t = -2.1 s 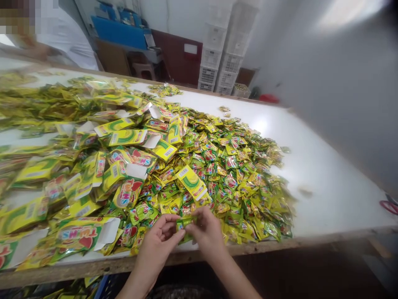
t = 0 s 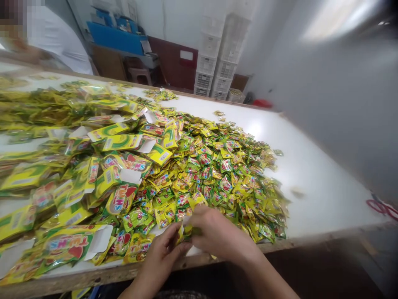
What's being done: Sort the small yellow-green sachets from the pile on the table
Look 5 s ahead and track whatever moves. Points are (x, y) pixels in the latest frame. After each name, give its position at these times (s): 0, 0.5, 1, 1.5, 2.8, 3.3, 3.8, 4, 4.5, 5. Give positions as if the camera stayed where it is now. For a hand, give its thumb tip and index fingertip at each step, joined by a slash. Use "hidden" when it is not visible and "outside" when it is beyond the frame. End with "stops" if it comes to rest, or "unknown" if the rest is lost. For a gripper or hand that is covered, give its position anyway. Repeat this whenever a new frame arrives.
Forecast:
yellow-green carton: (184, 235) (176, 241) (178, 240) (175, 241) hidden hidden hidden hidden hidden hidden
yellow-green carton: (70, 245) (70, 245) (70, 245) (70, 245) (70, 245) (82, 246) (141, 236) (162, 232) (165, 237) (161, 238)
bunch of yellow-green sachets: (192, 229) (175, 228) hidden hidden hidden hidden hidden hidden hidden hidden
bunch of yellow-green sachets: hidden hidden hidden hidden hidden (190, 197) (185, 203) (184, 206) (170, 221) (162, 233)
left hand: (188, 239)/(190, 225) (179, 235)/(185, 227) (176, 236)/(182, 225) (172, 236)/(175, 227) unknown
right hand: (196, 237)/(188, 237) (181, 230)/(179, 231) (190, 226)/(183, 228) (182, 232)/(179, 228) (201, 210)/(191, 198) (196, 190)/(197, 190) (183, 204)/(188, 203) (183, 209)/(188, 206) (175, 223)/(165, 219) (167, 230)/(165, 236)

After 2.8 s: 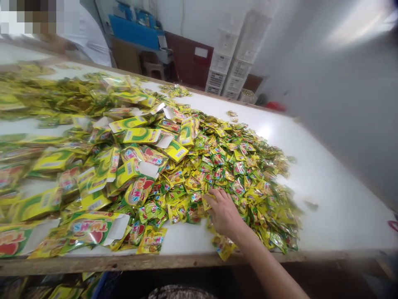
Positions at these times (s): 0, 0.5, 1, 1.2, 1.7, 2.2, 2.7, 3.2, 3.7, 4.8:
yellow-green carton: (93, 228) (96, 233) (154, 228) (174, 227) (177, 232) (173, 233) (172, 236) (170, 238) (171, 238) (174, 242)
bunch of yellow-green sachets: hidden (201, 195) (196, 200) (195, 203) (185, 217) (177, 228) (178, 230) (177, 231) hidden hidden
right hand: (211, 209)/(202, 195) (208, 188)/(208, 189) (193, 200)/(199, 201) (194, 206)/(199, 203) (189, 219)/(181, 215) (182, 226)/(180, 231) (179, 234)/(174, 235) (180, 239)/(174, 230) (170, 246)/(171, 235) (180, 240)/(183, 231)

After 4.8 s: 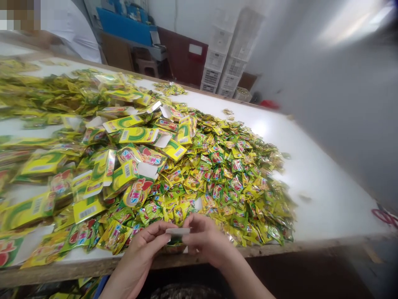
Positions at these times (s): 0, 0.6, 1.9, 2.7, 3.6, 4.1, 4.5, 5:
yellow-green carton: (137, 192) (137, 192) (137, 192) (137, 192) (190, 220) (197, 226) (196, 226) (197, 234)
bunch of yellow-green sachets: hidden hidden (200, 219) (176, 212) (209, 203) (203, 216) hidden hidden
left hand: (171, 232)/(177, 223) (173, 227)/(175, 219) (156, 246)/(159, 242) (169, 221)/(172, 215) (184, 229)/(186, 205) (199, 231)/(197, 220) (195, 227)/(197, 215) (193, 223)/(195, 216)
right hand: (183, 239)/(185, 230) (179, 225)/(180, 220) (206, 225)/(210, 222) (178, 217)/(183, 209) (206, 207)/(204, 202) (204, 217)/(204, 216) (203, 221)/(200, 218) (202, 221)/(198, 218)

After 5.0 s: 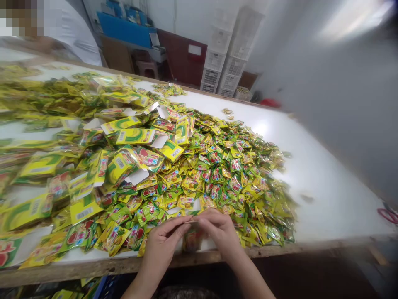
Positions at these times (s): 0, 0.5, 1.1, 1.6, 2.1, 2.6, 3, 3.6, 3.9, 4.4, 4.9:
yellow-green carton: (192, 235) (192, 234) (192, 233) (152, 254) hidden hidden hidden hidden hidden hidden hidden
yellow-green carton: (118, 167) (118, 167) (118, 167) (118, 167) (118, 167) (118, 167) (118, 167) (118, 167) (118, 167) (143, 197) (189, 227)
bunch of yellow-green sachets: hidden hidden hidden hidden (210, 201) (200, 219) (196, 203) (183, 209) (192, 220) (200, 219) (214, 206)
left hand: (190, 224)/(192, 217) (191, 227)/(196, 222) (192, 229)/(197, 219) (159, 238)/(161, 227) (163, 248)/(164, 244) (196, 212)/(198, 219) (184, 203)/(181, 206) (179, 212)/(173, 206) (155, 199)/(151, 190) (145, 200)/(132, 184) (191, 225)/(192, 223)
right hand: (199, 222)/(195, 219) (198, 224)/(198, 221) (198, 228)/(199, 223) (216, 195)/(215, 191) (209, 200)/(213, 196) (199, 222)/(203, 209) (202, 201)/(205, 196) (182, 211)/(189, 206) (185, 222)/(187, 223) (201, 214)/(197, 211) (208, 208)/(208, 204)

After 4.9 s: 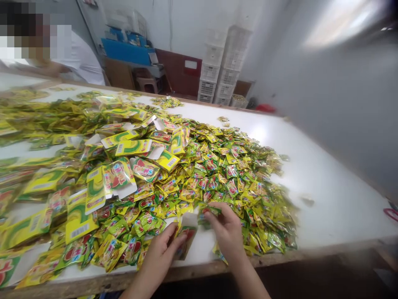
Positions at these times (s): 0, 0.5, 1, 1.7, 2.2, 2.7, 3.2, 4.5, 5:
yellow-green carton: (185, 236) (186, 245) (185, 240) (192, 245) (187, 246) (189, 243) (192, 246) hidden hidden
bunch of yellow-green sachets: (209, 213) (196, 229) (189, 234) hidden hidden hidden hidden hidden hidden
bunch of yellow-green sachets: hidden hidden hidden hidden hidden hidden hidden (181, 210) (197, 230)
left hand: (187, 235)/(188, 232) (188, 240)/(188, 241) (188, 246)/(192, 230) (183, 241)/(191, 234) (183, 240)/(185, 239) (187, 231)/(188, 224) (186, 245)/(191, 237) unknown
right hand: (203, 216)/(203, 211) (197, 229)/(194, 232) (191, 245)/(182, 232) (197, 237)/(195, 229) (188, 241)/(184, 234) (194, 227)/(192, 224) (199, 242)/(193, 237) (184, 213)/(181, 207) (193, 230)/(194, 227)

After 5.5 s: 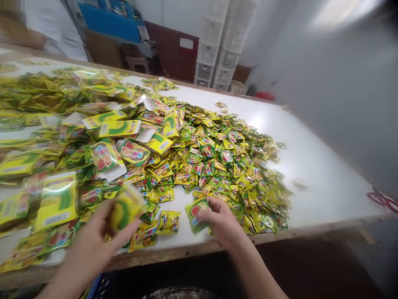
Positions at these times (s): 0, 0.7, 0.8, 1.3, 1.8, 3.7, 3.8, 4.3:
yellow-green carton: (126, 209) (166, 205) (166, 205) (166, 205) (166, 205) (166, 205) (169, 205) (162, 202)
bunch of yellow-green sachets: (198, 214) (240, 212) (255, 210) (343, 243) outside (303, 251) (284, 237) (216, 211)
left hand: (135, 217)/(125, 200) (215, 236)/(213, 249) (218, 242)/(214, 258) (255, 295)/outside (267, 276)/(267, 277) (232, 230)/(226, 228) (184, 213)/(181, 196) (155, 216)/(163, 194)
right hand: (198, 215)/(199, 208) (243, 210)/(243, 206) (259, 211)/(259, 208) (352, 241)/(348, 236) outside (310, 252)/(301, 238) (287, 236)/(280, 225) (219, 208)/(216, 202)

